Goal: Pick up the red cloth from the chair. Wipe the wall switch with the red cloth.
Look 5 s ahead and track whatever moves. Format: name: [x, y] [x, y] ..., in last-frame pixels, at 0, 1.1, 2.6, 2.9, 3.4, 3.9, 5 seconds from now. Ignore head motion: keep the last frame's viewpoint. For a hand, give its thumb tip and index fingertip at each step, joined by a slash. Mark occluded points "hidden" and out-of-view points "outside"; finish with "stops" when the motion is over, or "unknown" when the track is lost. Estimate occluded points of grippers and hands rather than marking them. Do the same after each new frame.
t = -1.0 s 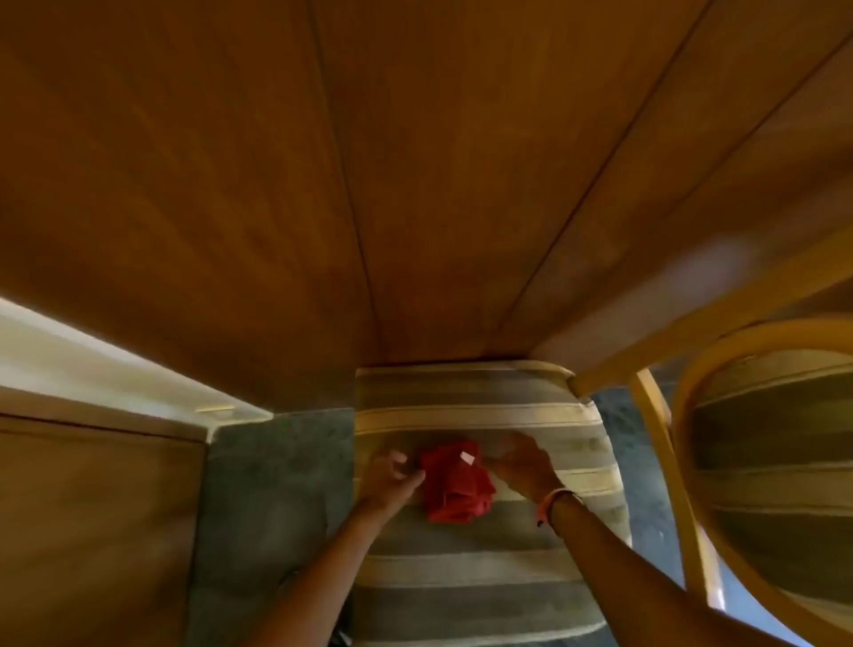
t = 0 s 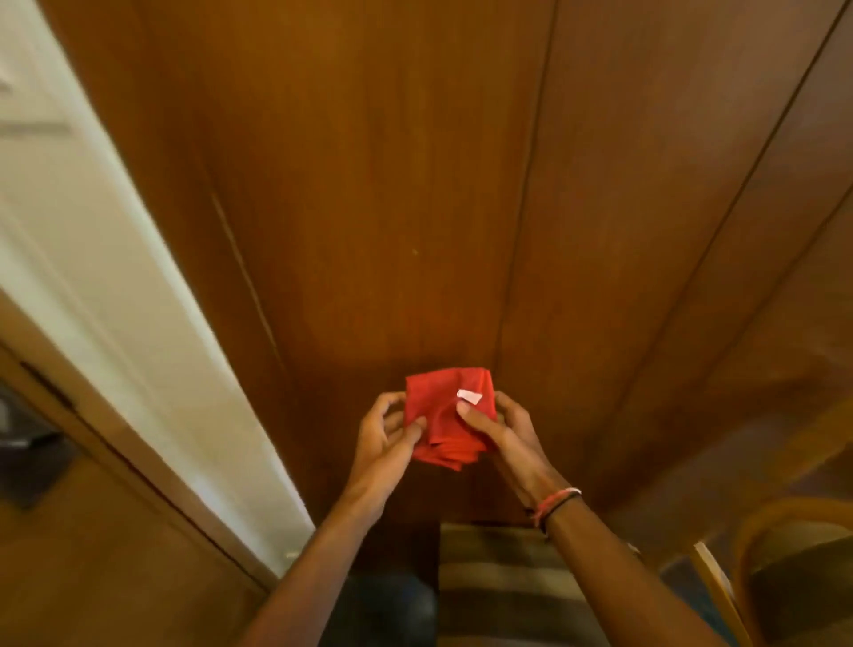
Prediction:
red cloth: [450, 416] outside outside outside outside outside outside
left hand: [425, 422]/[421, 401] outside outside outside outside outside outside
right hand: [455, 415]/[459, 402] outside outside outside outside outside outside

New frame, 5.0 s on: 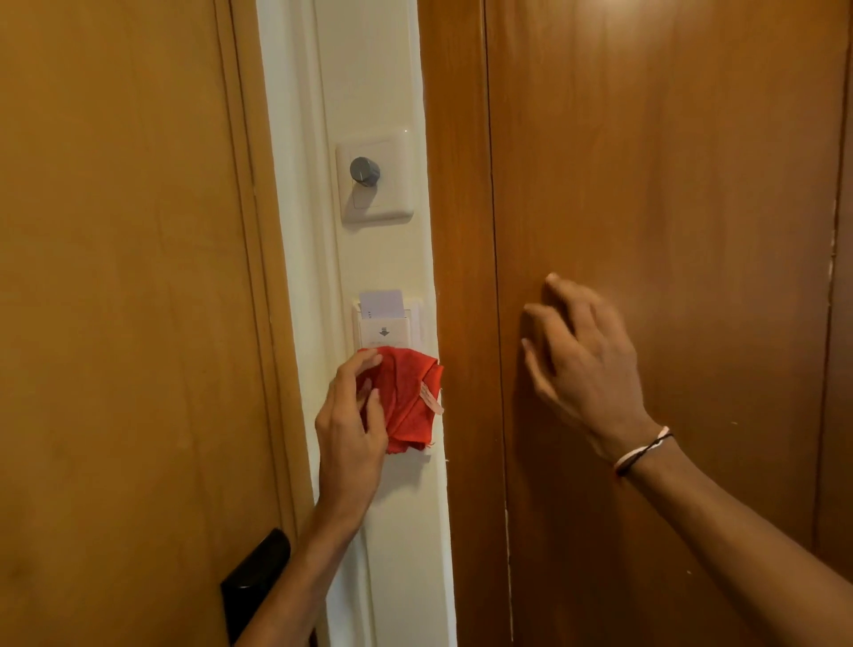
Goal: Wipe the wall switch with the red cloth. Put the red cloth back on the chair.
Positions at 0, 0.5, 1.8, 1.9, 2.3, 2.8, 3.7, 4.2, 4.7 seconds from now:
red cloth: [401, 398] [402, 421] [383, 397] [395, 403] [392, 405] [408, 405] outside outside outside
left hand: [380, 386]/[369, 350] [386, 404]/[359, 378] [380, 396]/[358, 357] [393, 400]/[372, 358] [386, 396]/[366, 363] [402, 390]/[383, 358] outside outside outside
right hand: [527, 343]/[537, 307] [418, 392]/[432, 401] [405, 375]/[417, 366] [415, 378]/[427, 370] [409, 379]/[418, 382] [427, 376]/[435, 381] outside outside outside

